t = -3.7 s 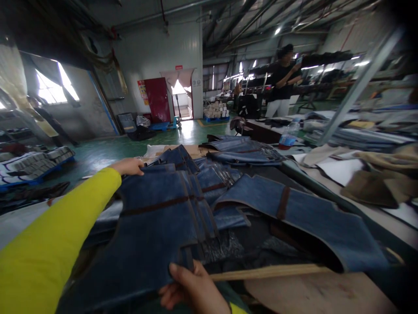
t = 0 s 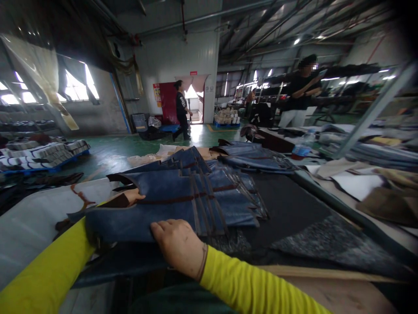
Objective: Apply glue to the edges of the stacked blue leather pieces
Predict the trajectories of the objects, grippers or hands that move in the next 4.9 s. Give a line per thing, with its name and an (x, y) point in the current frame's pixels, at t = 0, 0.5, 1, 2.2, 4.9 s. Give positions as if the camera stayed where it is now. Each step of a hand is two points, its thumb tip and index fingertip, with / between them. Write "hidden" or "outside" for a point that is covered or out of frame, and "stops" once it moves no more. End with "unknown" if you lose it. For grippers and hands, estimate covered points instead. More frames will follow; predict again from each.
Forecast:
blue leather piece with brown stripe: hidden hidden hidden (298, 227) (143, 166)
right hand: (160, 240)/(156, 236) (159, 250)/(164, 245) (234, 205)/(232, 208) (382, 247)/(377, 240) unknown

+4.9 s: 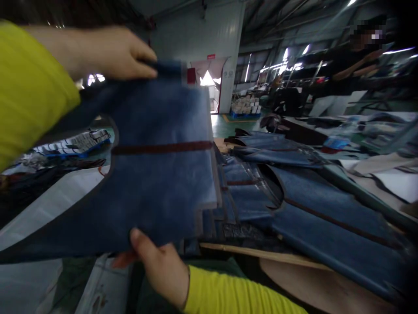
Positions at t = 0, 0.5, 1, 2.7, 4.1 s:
blue leather piece with brown stripe: (162, 150) (158, 190) (166, 193) (173, 145) (181, 170)
left hand: (145, 60)/(135, 62) (166, 154)/(170, 153) (172, 168)/(173, 167) unknown

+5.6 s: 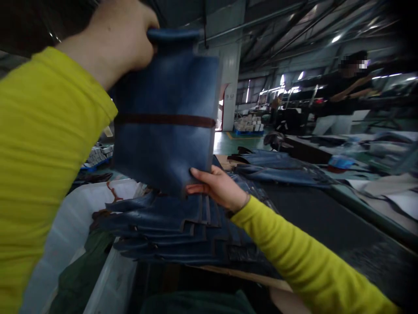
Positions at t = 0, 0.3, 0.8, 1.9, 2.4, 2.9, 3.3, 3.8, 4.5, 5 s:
blue leather piece with brown stripe: (165, 120) (166, 173) (177, 188) (174, 194) stops
glue bottle with green nozzle: hidden hidden hidden hidden hidden outside (226, 235) (226, 160) (203, 154) (202, 158)
left hand: (156, 55)/(162, 43) (168, 143)/(169, 144) (175, 166)/(178, 166) unknown
right hand: (190, 171)/(187, 171) (179, 200)/(178, 196) (184, 213)/(182, 208) unknown

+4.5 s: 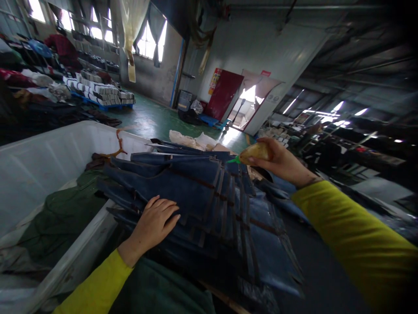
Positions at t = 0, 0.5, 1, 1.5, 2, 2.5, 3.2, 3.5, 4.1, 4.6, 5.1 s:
glue bottle with green nozzle: (255, 154) (246, 156) (244, 159) (243, 159) (241, 166) (241, 165) (238, 178) (240, 179) (238, 189) (235, 202) (234, 211)
right hand: (250, 160)/(255, 142) (241, 163)/(248, 147) (240, 163)/(246, 149) (239, 163)/(246, 150) (238, 168)/(243, 157) (238, 167)/(244, 156) (237, 173)/(237, 170) (239, 172)/(237, 172) (238, 184)/(236, 179) (235, 199)/(234, 188) (234, 210)/(232, 194)

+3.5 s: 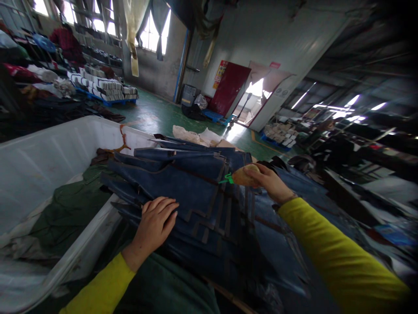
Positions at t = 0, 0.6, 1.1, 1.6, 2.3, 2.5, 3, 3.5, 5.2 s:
glue bottle with green nozzle: (246, 175) (244, 186) (241, 200) (239, 208) (243, 190) (245, 188) (243, 181) (243, 172) hidden
right hand: (245, 169)/(243, 169) (244, 181)/(242, 175) (241, 196)/(239, 185) (240, 208)/(238, 191) (242, 194)/(245, 179) (243, 191)/(248, 176) (242, 185)/(247, 172) (240, 177)/(246, 163) unknown

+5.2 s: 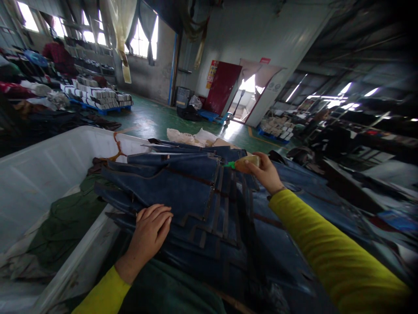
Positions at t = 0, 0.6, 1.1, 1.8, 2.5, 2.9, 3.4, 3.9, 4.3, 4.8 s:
glue bottle with green nozzle: hidden (247, 181) (248, 186) (249, 206) (248, 218) (245, 207) (247, 206) (247, 192) (245, 179) (244, 167)

